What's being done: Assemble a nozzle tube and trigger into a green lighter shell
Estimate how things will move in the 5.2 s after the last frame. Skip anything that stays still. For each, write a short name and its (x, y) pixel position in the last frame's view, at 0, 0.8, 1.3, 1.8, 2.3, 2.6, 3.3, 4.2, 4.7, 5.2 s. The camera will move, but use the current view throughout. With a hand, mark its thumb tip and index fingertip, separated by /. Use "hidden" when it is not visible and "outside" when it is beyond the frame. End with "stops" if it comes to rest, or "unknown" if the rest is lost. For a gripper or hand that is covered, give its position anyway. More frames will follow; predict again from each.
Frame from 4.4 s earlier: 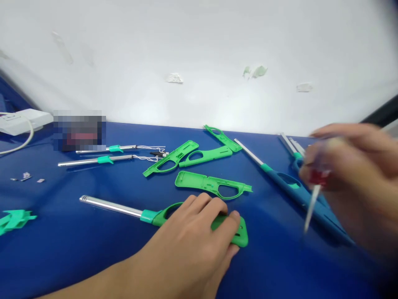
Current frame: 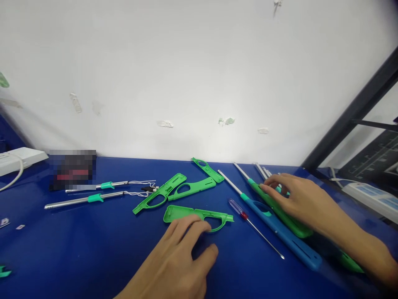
assembled green lighter: (272, 202) (265, 198) stops
green shell half with teal switch: (198, 215) (197, 222) (211, 278) (204, 246) (207, 243) (204, 243) (202, 239) stops
plain green shell half: (193, 188) (193, 188) (193, 188) (193, 188) (193, 188) (193, 188) (196, 187) (199, 193) (207, 196) (227, 218)
left hand: (193, 249)/(216, 249) (196, 245)/(208, 224) (197, 247)/(215, 232) (195, 240)/(199, 239) (185, 211)/(187, 230) (178, 201)/(182, 227) (176, 208)/(176, 196) (174, 193)/(173, 199) (182, 186)/(179, 201) (201, 201)/(189, 218)
right hand: (259, 192)/(263, 187) (250, 192)/(246, 199) (239, 209)/(232, 211) (239, 214)/(232, 219) (231, 235)/(226, 234) (233, 233)/(226, 230) (227, 248)/(218, 234) (228, 248)/(220, 234) (229, 232)/(223, 221) (238, 228)/(231, 208)

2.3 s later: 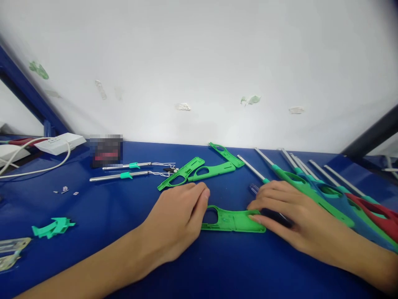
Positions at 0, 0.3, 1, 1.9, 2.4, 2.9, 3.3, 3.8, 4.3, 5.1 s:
green shell half with teal switch: (228, 220) (226, 219) (224, 215) (224, 215) (224, 215) (224, 215) (224, 215) (227, 210) stops
plain green shell half: (213, 171) (213, 171) (213, 170) (218, 175) (228, 177) (249, 199) (261, 186) (263, 183) (256, 189) (255, 192)
left hand: (204, 191)/(206, 208) (196, 182)/(200, 206) (194, 189)/(193, 178) (192, 174)/(192, 180) (201, 167)/(198, 181) (221, 181)/(208, 197) (214, 180)/(208, 201) (219, 218)/(230, 214) (215, 213)/(226, 217) (216, 215)/(227, 216)
right hand: (251, 216)/(245, 215) (253, 215)/(245, 212) (246, 228)/(236, 214) (248, 227)/(238, 215) (249, 213)/(243, 203) (260, 210)/(252, 191) (266, 197)/(257, 182) (267, 194)/(259, 178) (262, 199)/(255, 184) (262, 199)/(255, 185)

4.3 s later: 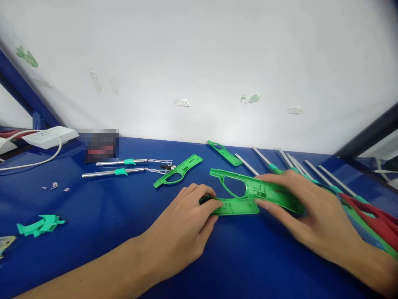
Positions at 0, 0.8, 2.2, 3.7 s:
green shell half with teal switch: (225, 206) (226, 208) (232, 219) (232, 220)
plain green shell half: (254, 188) (253, 190) (275, 182) (286, 183)
left hand: (212, 211)/(223, 215) (213, 214)/(224, 214) (228, 215)/(236, 216) (219, 211)/(229, 216)
right hand: (260, 198)/(254, 182) (260, 197)/(253, 184) (254, 204)/(274, 202) (256, 207)/(275, 205)

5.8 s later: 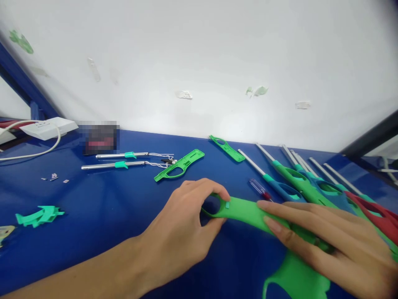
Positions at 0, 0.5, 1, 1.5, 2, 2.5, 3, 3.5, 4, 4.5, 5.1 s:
green shell half with teal switch: (234, 208) (233, 210) (236, 212) (239, 216) (238, 207) (231, 215) (229, 221) (234, 214) (236, 225) (236, 227) (237, 229)
plain green shell half: hidden hidden (306, 274) (314, 280) (321, 242) (317, 218) (316, 210) (325, 185) (328, 198) (322, 210) (324, 215)
left hand: (216, 209)/(226, 205) (217, 216)/(224, 207) (229, 228)/(239, 196) (236, 213)/(230, 212) (237, 207)/(231, 219) (251, 218)/(226, 227) (251, 216)/(216, 227) (233, 220)/(229, 225) (216, 221)/(210, 234) (219, 217)/(211, 234) (214, 218)/(212, 237)

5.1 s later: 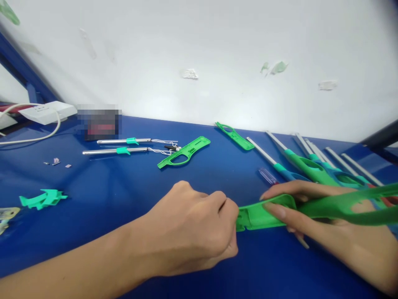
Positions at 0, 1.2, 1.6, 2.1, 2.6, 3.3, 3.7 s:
green shell half with teal switch: (244, 218) (245, 199) (251, 216) (267, 254) (267, 260) (270, 253) (261, 263)
plain green shell half: (345, 207) (337, 204) (364, 245) (362, 245) (367, 253) (382, 251) (375, 273)
left hand: (221, 206)/(217, 225) (237, 209)/(241, 204) (251, 249)/(243, 239) (306, 293)/(258, 274) outside/(262, 292) outside (306, 280)/(269, 298)
right hand: (270, 209)/(269, 198) (271, 195)/(266, 193) (286, 206)/(281, 211) (278, 216)/(275, 220) (270, 218)/(281, 228) (281, 215)/(279, 225) (275, 216)/(279, 236)

